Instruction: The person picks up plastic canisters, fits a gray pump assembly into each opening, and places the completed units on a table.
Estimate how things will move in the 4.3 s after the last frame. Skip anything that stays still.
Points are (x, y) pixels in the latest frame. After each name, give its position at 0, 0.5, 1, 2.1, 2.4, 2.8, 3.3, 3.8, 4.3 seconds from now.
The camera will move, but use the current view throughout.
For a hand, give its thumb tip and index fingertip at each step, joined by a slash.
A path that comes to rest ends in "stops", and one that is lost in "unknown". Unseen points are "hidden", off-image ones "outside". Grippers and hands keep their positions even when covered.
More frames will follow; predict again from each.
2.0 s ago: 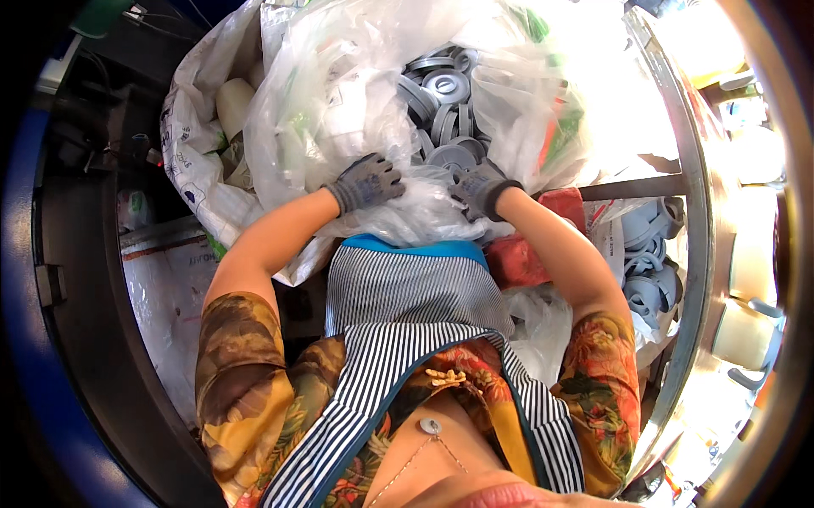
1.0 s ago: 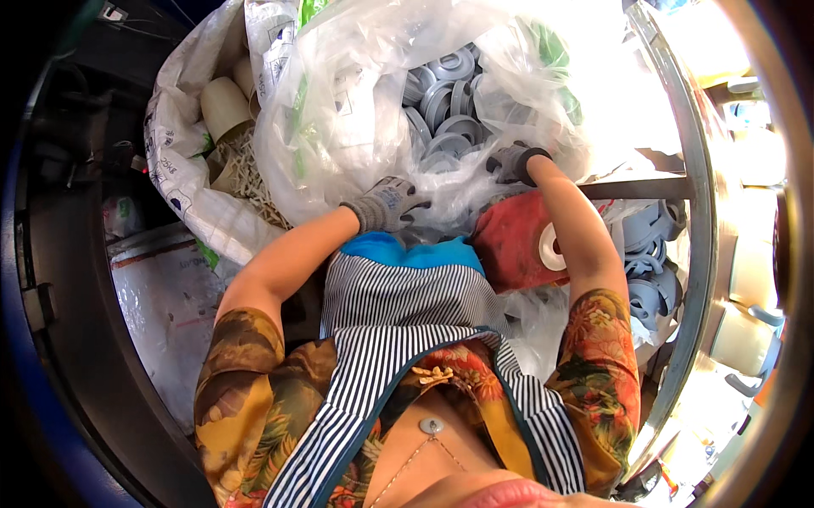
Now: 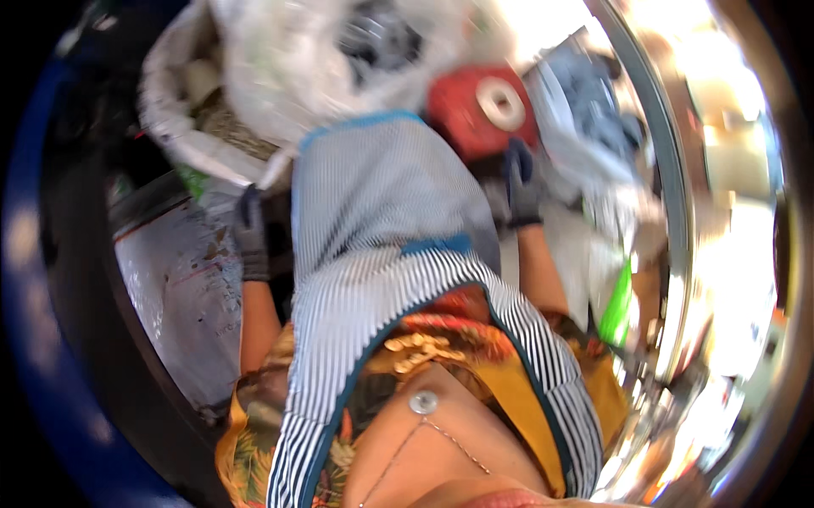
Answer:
cream plastic canister body: hidden hidden hidden (204, 260) (212, 268) (240, 248) (370, 238) (361, 245) (355, 249)
left hand: (252, 199)/(252, 189) (258, 219)/(248, 204) (241, 293)/(240, 266) (231, 226)/(204, 218) (199, 276)/(184, 291) (264, 293)/(237, 283) (370, 302)/(386, 257) (366, 277)/(366, 245) (351, 270)/(348, 246)
right hand: (513, 157)/(514, 144) (496, 274)/(497, 277) (491, 246)/(496, 239) (478, 186)/(480, 162) (456, 185)/(450, 159) (343, 252)/(306, 172) (434, 265)/(362, 161) (424, 262)/(349, 189) (389, 271)/(356, 186)

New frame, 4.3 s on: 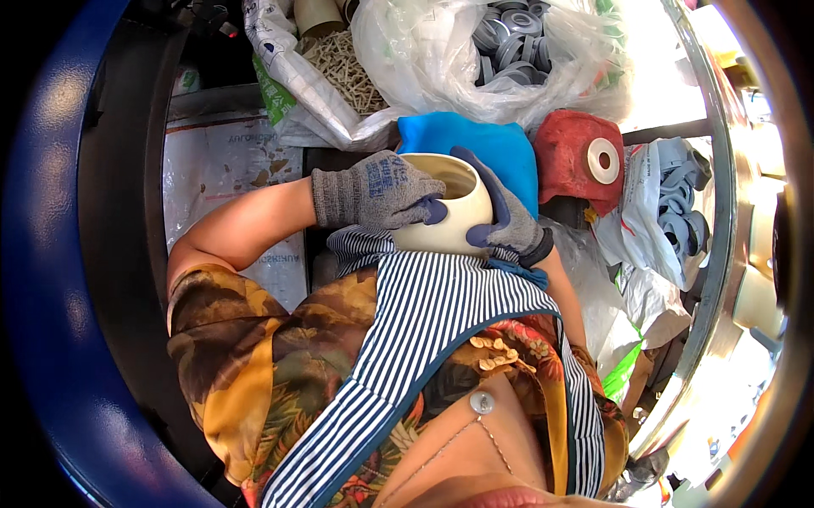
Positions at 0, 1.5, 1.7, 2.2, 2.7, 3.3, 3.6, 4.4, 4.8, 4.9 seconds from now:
cream plastic canister body: (440, 207) (453, 206) (447, 203) (455, 205) (470, 207) (483, 206) stops
gray spout top with handle: hidden hidden hidden hidden (591, 281) (599, 178) (524, 123) (519, 131) (515, 146) (512, 149)
left hand: (429, 225)/(432, 203) (470, 142)/(468, 112) (456, 135)/(456, 112) (469, 145)/(469, 110) (474, 148)/(478, 115) (481, 156)/(493, 125) (489, 137)/(499, 135) (474, 108)/(508, 136) (505, 155)/(514, 132) (500, 166)/(512, 141)
right hand: (469, 240)/(463, 153) (480, 344)/(491, 345) (476, 352)/(490, 352) (472, 341)/(483, 341) (595, 313)/(587, 301) (621, 214)/(617, 210) (573, 148)/(554, 144) (558, 147)/(546, 149) (548, 160)/(548, 158) (542, 168)/(545, 159)

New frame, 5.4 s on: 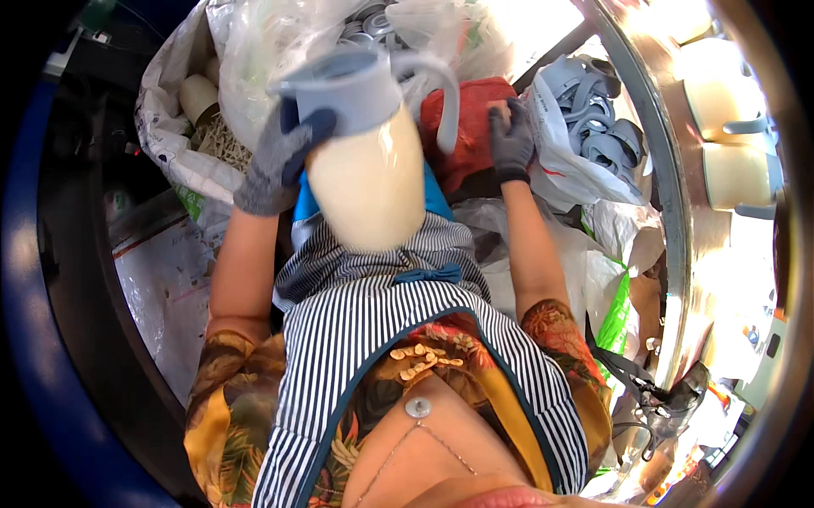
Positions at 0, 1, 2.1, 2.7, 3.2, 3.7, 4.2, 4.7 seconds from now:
cream plastic canister body: (369, 180) (459, 115) (281, 124) (289, 160) (271, 238) (284, 241) (588, 276) (733, 160)
gray spout top with handle: (346, 91) (547, 84) (236, 203) (247, 223) (233, 242) (232, 242) (335, 151) hidden
white plastic ring: (501, 114) (562, 103) hidden hidden (496, 115) stops
round gray base cap: hidden hidden (470, 108) (474, 113) (415, 176) (441, 174) hidden hidden
left hand: (340, 121)/(340, 84) (536, 94)/(525, 59) (216, 181)/(218, 167) (230, 197)/(234, 182) (221, 175)/(249, 184) (221, 172)/(246, 178) (322, 233)/(289, 70) (333, 175)/(335, 135)
right hand: (491, 117)/(507, 102) (591, 101)/(584, 84) (481, 86)/(486, 67) (467, 115)/(469, 86) (417, 196)/(393, 149) (425, 184)/(421, 130) (489, 167)/(509, 123) (737, 162)/(742, 185)

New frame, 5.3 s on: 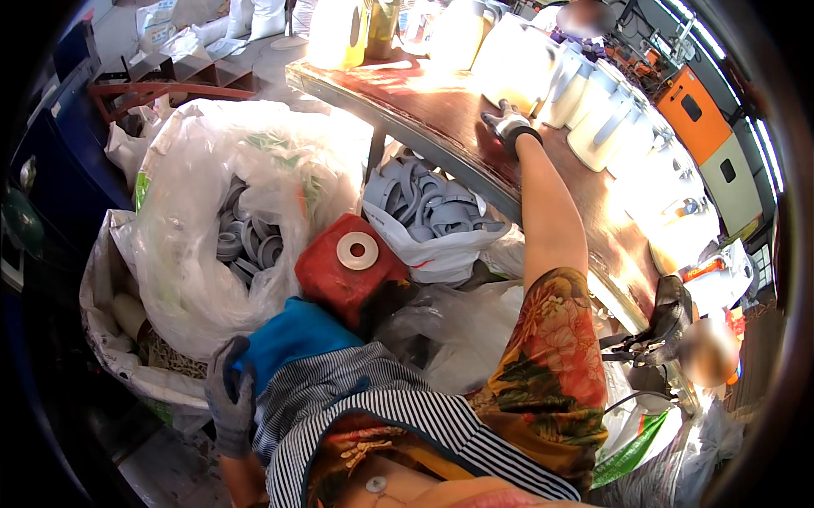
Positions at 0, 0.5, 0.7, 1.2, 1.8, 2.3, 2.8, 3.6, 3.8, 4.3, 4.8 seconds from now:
large clear plastic bag of gray lids: (242, 216) (242, 216) (242, 216) (226, 252) (223, 256) (222, 248) stops
cream plastic canister body: (519, 74) (496, 82) (496, 82) hidden hidden hidden hidden hidden hidden hidden hidden
cream plastic canister body: hidden hidden hidden hidden hidden (146, 451) (199, 439) (200, 396) (247, 391) (270, 392) (265, 388)
left hand: (250, 369)/(240, 342) (230, 346)/(216, 330) (238, 335)/(232, 301) (233, 282)/(236, 277) (216, 311)/(218, 298) (164, 451)/(166, 478) (189, 447)/(191, 455) (234, 440)/(205, 423) (267, 414)/(246, 385) (293, 410)/(285, 395) (287, 415)/(269, 393)
right hand: (479, 114)/(498, 98) (350, 219)/(336, 191) (307, 274)/(285, 254) (289, 292)/(274, 271) (273, 314)/(262, 299) (273, 278)/(263, 259) (276, 283)/(266, 269) (256, 418)/(190, 342) (297, 409)/(237, 339) (313, 408)/(262, 347) (311, 409)/(263, 343)

